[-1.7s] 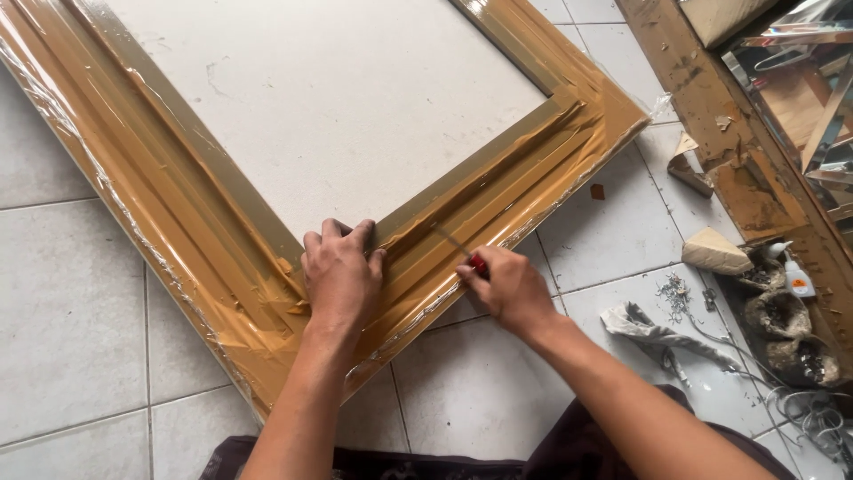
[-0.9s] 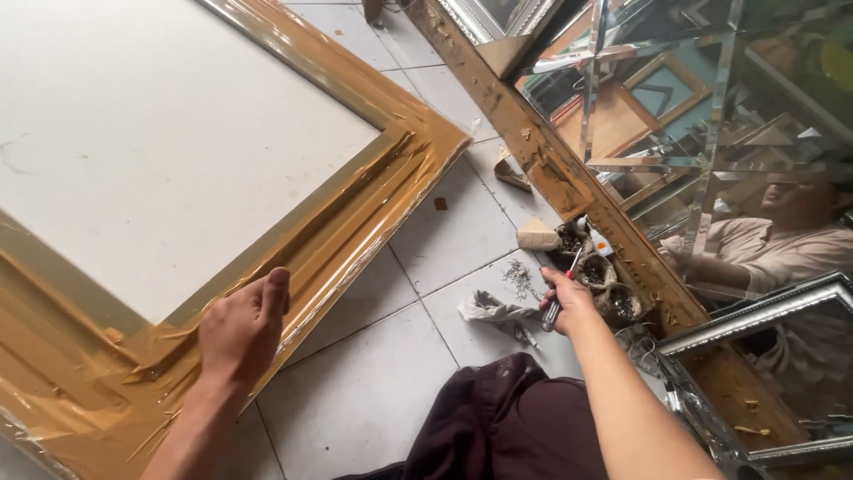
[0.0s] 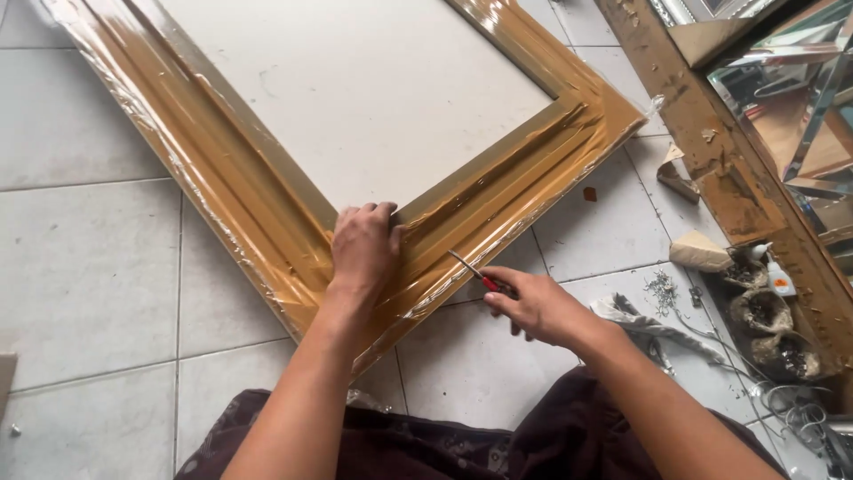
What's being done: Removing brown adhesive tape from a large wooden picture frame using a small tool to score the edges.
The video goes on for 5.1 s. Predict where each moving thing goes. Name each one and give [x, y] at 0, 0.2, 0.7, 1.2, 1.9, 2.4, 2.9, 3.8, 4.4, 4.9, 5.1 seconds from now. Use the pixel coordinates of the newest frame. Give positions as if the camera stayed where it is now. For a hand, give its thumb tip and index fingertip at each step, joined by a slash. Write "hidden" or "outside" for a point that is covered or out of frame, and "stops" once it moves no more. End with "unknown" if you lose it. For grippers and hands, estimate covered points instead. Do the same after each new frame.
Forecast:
red-collared screwdriver: [490, 283] [498, 299] [496, 298] [487, 294] [492, 306] [489, 311] [524, 269] [472, 271] [467, 278] [472, 267] [469, 271]
left hand: [399, 231]/[395, 211] [390, 245]/[378, 227] [392, 244]/[387, 229] stops
right hand: [492, 298]/[485, 278] [505, 309]/[495, 288] [507, 303]/[493, 287] [497, 308]/[487, 292] [496, 316]/[482, 295] [496, 302]/[477, 326] [520, 225]/[522, 260] [465, 280]/[465, 276] [460, 286]/[457, 274] [463, 278]/[474, 282] [456, 287]/[464, 290]

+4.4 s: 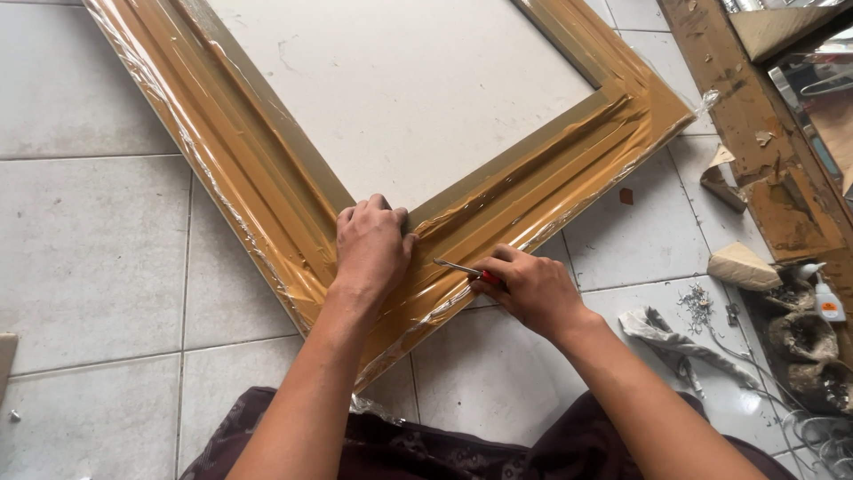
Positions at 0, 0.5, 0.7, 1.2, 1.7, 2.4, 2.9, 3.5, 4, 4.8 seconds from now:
red-collared screwdriver: [486, 277] [492, 266] [490, 269] [496, 261] [528, 238] [714, 315] [557, 278] [485, 308] [479, 312] [485, 306]
right hand: [478, 285]/[476, 273] [482, 276]/[493, 282] [474, 287]/[483, 289] [477, 276]/[484, 275] [503, 248]/[513, 248] [688, 300]/[693, 302] [566, 283]/[545, 257] [510, 333]/[480, 304] [499, 337]/[471, 302] [501, 325]/[471, 296]

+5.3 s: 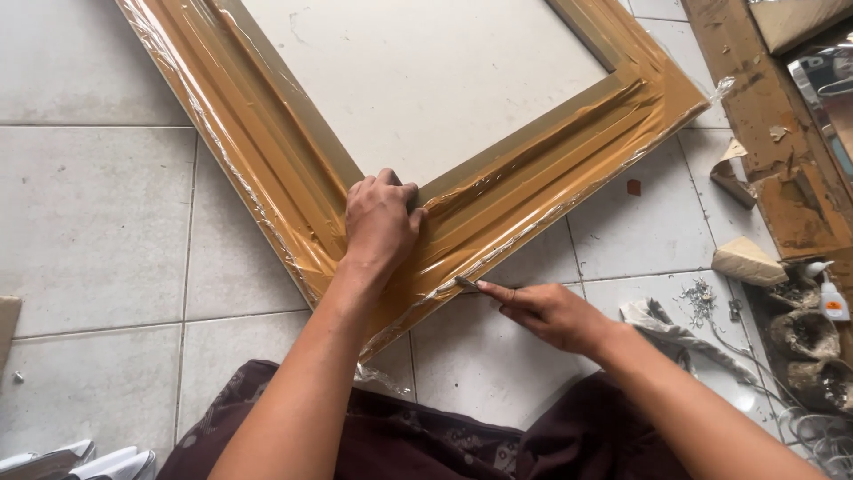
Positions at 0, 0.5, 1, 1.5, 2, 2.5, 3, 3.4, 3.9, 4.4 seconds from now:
red-collared screwdriver: [490, 293] [498, 312] [504, 273] [485, 273] [486, 269] [477, 261] [731, 271] [724, 329] [600, 271] [485, 296]
right hand: [503, 312]/[477, 282] [490, 314]/[481, 307] [479, 283]/[475, 263] [465, 281]/[459, 273] [463, 279]/[462, 276] [460, 269]/[468, 279] [699, 253]/[702, 262] [696, 308]/[701, 317] [583, 259]/[576, 237] [500, 317]/[476, 290]

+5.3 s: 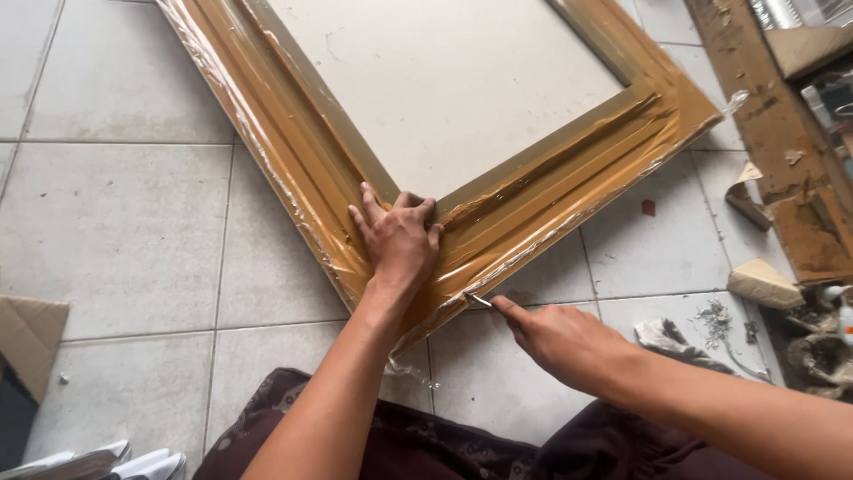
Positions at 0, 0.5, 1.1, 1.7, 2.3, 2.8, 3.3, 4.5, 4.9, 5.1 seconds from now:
red-collared screwdriver: [498, 309] [500, 335] [485, 270] [497, 272] [477, 282] [487, 288] [489, 292] [737, 326] [602, 277] [488, 309]
left hand: [439, 232]/[437, 211] [442, 224]/[436, 202] [437, 235]/[436, 211] [436, 234]/[435, 211] [437, 237]/[436, 211] [431, 227]/[424, 199] [432, 227]/[426, 201] [420, 202]/[435, 249] [436, 243]/[427, 216] [436, 246]/[425, 218]
right hand: [518, 326]/[491, 299] [508, 314]/[490, 350] [464, 295]/[471, 278] [462, 299]/[470, 274] [462, 296]/[464, 290] [466, 303]/[471, 299] [464, 303]/[472, 305] [713, 313]/[713, 322] [601, 285]/[592, 257] [504, 329]/[482, 304]

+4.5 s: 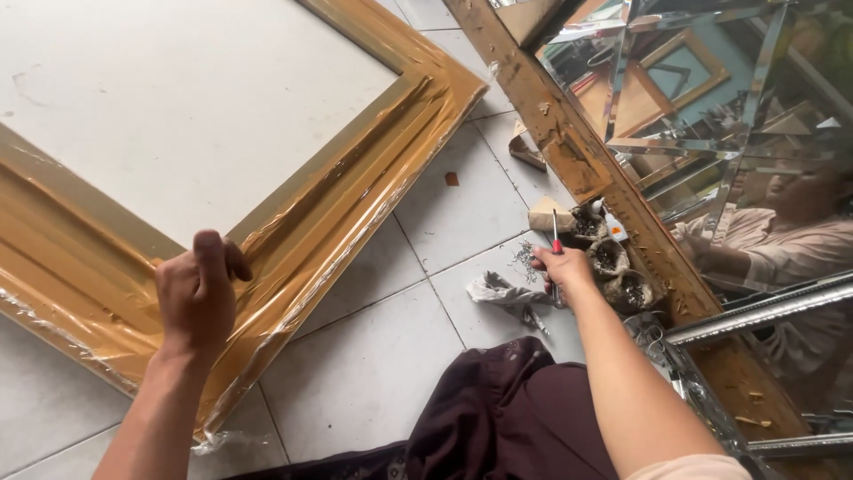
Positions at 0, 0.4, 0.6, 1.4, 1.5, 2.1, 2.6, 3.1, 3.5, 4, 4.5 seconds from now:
red-collared screwdriver: [557, 253] [430, 253] [321, 326] [318, 338] [321, 342] [317, 338] [337, 342] [324, 348] [323, 348] [315, 316] [304, 367]
left hand: [211, 237]/[255, 280] [257, 273]/[240, 247] [260, 276]/[238, 250] [253, 261]/[247, 240] [253, 260]/[247, 239] [255, 262]/[249, 248] [253, 260]/[246, 243] [155, 351]/[66, 316] [146, 355]/[79, 311] [156, 355]/[81, 310] [157, 353]/[82, 308]
right hand: [538, 248]/[541, 255] [429, 261]/[418, 236] [338, 341]/[317, 321] [346, 354]/[322, 337] [347, 355]/[322, 341] [349, 350]/[315, 334] [342, 345]/[326, 336] [321, 348]/[348, 361] [312, 344]/[348, 368] [297, 344]/[300, 327] [319, 375]/[307, 363]

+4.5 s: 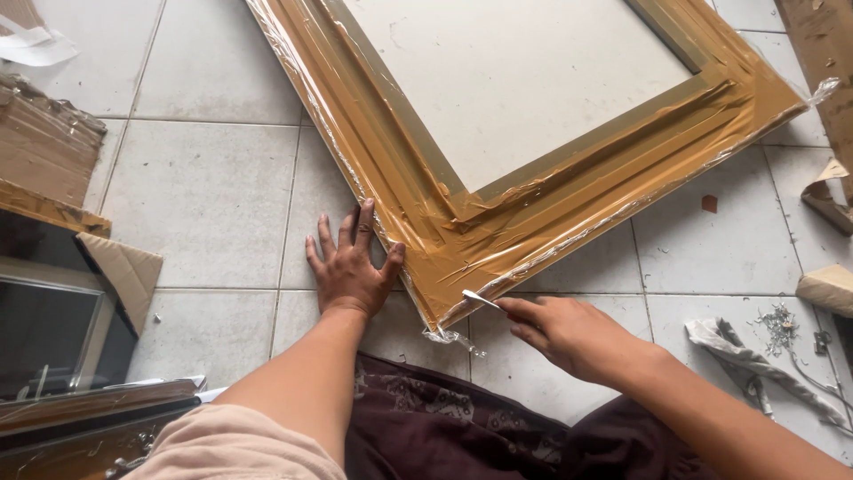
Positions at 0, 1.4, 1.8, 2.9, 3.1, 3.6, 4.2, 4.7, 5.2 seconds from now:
red-collared screwdriver: [504, 309] [484, 347] [540, 245] [468, 284] [477, 270] [802, 287] outside [798, 348] [738, 351]
large picture frame wrapped in brown tape: [512, 75] [512, 75] [512, 75] [512, 75] [512, 75] [512, 75] [512, 75] [516, 63] [497, 41]
left hand: [403, 251]/[372, 201] [399, 245]/[368, 203] [404, 251]/[375, 202] [404, 251]/[377, 202] [404, 253]/[376, 203] [398, 244]/[378, 203] [626, 328]/[602, 343] [450, 333]/[454, 317] [451, 331]/[454, 329]
right hand: [518, 321]/[504, 309] [482, 340]/[479, 363] [526, 240]/[529, 263] [476, 293]/[480, 287] [471, 294]/[483, 285] [740, 294]/[752, 292] [788, 318]/[794, 329] [684, 308]/[715, 287] [465, 268]/[468, 265]

